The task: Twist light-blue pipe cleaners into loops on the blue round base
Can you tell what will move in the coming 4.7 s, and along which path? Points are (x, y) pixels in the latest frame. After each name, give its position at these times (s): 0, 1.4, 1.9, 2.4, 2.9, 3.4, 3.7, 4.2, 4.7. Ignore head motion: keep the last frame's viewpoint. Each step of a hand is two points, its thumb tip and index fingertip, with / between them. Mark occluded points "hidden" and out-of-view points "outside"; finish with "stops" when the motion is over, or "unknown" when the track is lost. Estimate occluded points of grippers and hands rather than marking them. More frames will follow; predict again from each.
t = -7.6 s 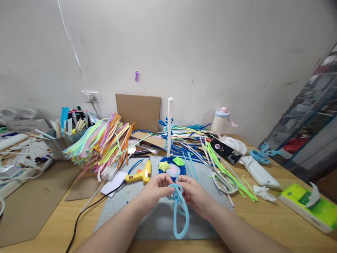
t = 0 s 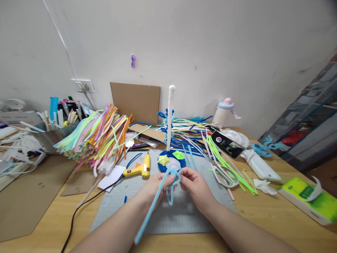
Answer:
light-blue looped pipe cleaner piece: (173, 179) (173, 178) (172, 177) (172, 177) (173, 186) (176, 191) stops
right hand: (178, 175)/(179, 177) (183, 171)/(182, 174) (183, 170)/(183, 174) (180, 173)/(179, 172) (176, 180)/(176, 181) (175, 179)/(176, 181) (176, 179)/(177, 180) (177, 178)/(179, 180) (178, 184)/(178, 186)

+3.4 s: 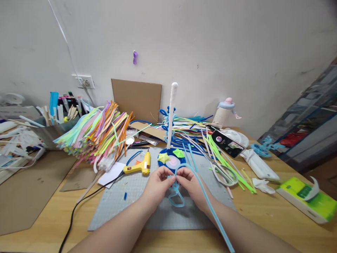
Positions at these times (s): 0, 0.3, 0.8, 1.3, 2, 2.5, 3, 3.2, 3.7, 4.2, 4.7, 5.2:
light-blue looped pipe cleaner piece: (176, 188) (178, 188) (179, 187) (177, 187) (178, 189) (165, 168) (170, 174) (170, 176) (170, 176) (171, 175) (173, 178) (180, 192)
left hand: (179, 177)/(174, 177) (179, 178)/(175, 176) (177, 180)/(180, 176) (178, 177)/(176, 179) (177, 177)/(175, 183) (158, 158)/(157, 160) (166, 163)/(164, 166) (169, 165)/(167, 168) (169, 166)/(167, 168) (168, 165)/(167, 168) (172, 168)/(171, 172) (181, 180)/(178, 183)
right hand: (176, 176)/(177, 178) (177, 176)/(178, 177) (177, 175)/(179, 177) (178, 181)/(178, 183) (176, 176)/(179, 177) (182, 179)/(178, 177) (192, 197)/(183, 194) (186, 203)/(175, 198) (186, 199)/(178, 196) (182, 186)/(173, 182) (183, 183)/(177, 182) (179, 178)/(178, 183)

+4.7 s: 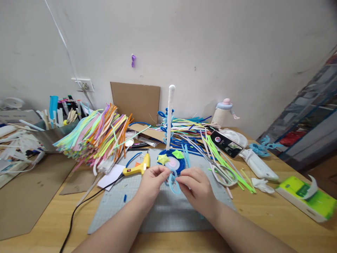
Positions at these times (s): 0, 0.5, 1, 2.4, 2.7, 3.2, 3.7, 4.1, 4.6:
light-blue looped pipe cleaner piece: (172, 179) (179, 193) (179, 189) (175, 177) (175, 179) (175, 178) (173, 175) (172, 174) (168, 174)
left hand: (171, 169)/(170, 174) (179, 181)/(177, 184) (176, 178)/(177, 183) (168, 169)/(171, 170) (170, 170)/(173, 172) (169, 170)/(173, 171) (170, 171)/(172, 171) (174, 173)/(177, 172) (175, 175)/(171, 178)
right hand: (182, 184)/(176, 183) (178, 180)/(177, 184) (177, 178)/(178, 178) (178, 172)/(176, 172) (176, 175)/(176, 178) stops

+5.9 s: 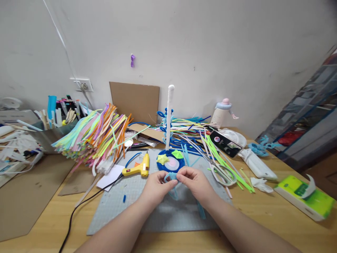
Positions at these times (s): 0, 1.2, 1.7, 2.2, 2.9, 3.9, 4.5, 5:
light-blue looped pipe cleaner piece: (173, 179) (173, 185) (174, 182) (173, 181) (176, 182) (172, 180) (168, 172) (172, 172)
left hand: (178, 180)/(173, 182) (175, 176)/(172, 179) (175, 173)/(173, 176) (179, 184)/(172, 187) (179, 182)/(172, 189) (179, 181)/(174, 186) (168, 169)/(170, 170) (171, 171)/(173, 174)
right hand: (177, 175)/(179, 179) (175, 177)/(178, 182) (178, 173)/(182, 180) (177, 172)/(175, 175) (178, 174)/(181, 178) (175, 176)/(178, 182) (175, 181)/(173, 184) (177, 179)/(172, 183)

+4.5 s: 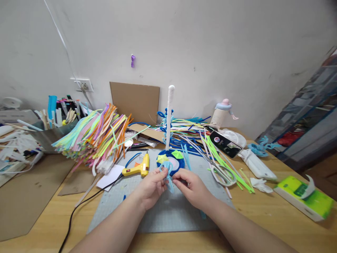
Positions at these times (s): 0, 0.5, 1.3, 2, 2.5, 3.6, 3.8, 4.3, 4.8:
light-blue looped pipe cleaner piece: (167, 172) (172, 172) (172, 177) (172, 177) (170, 175) (170, 179) (170, 179) (169, 173) (170, 176)
left hand: (168, 169)/(169, 171) (171, 171)/(172, 174) (173, 174)/(171, 179) (173, 174)/(177, 178) (171, 173)/(172, 178) (175, 178)/(175, 185) (175, 178)/(175, 184) (173, 173)/(173, 178) (176, 176)/(176, 182)
right hand: (175, 181)/(173, 184) (176, 179)/(172, 183) (177, 179)/(172, 180) (180, 176)/(173, 178) (180, 177)/(175, 180) (181, 175)/(179, 178) (182, 173)/(179, 176) (177, 176)/(177, 168) (179, 170)/(178, 177)

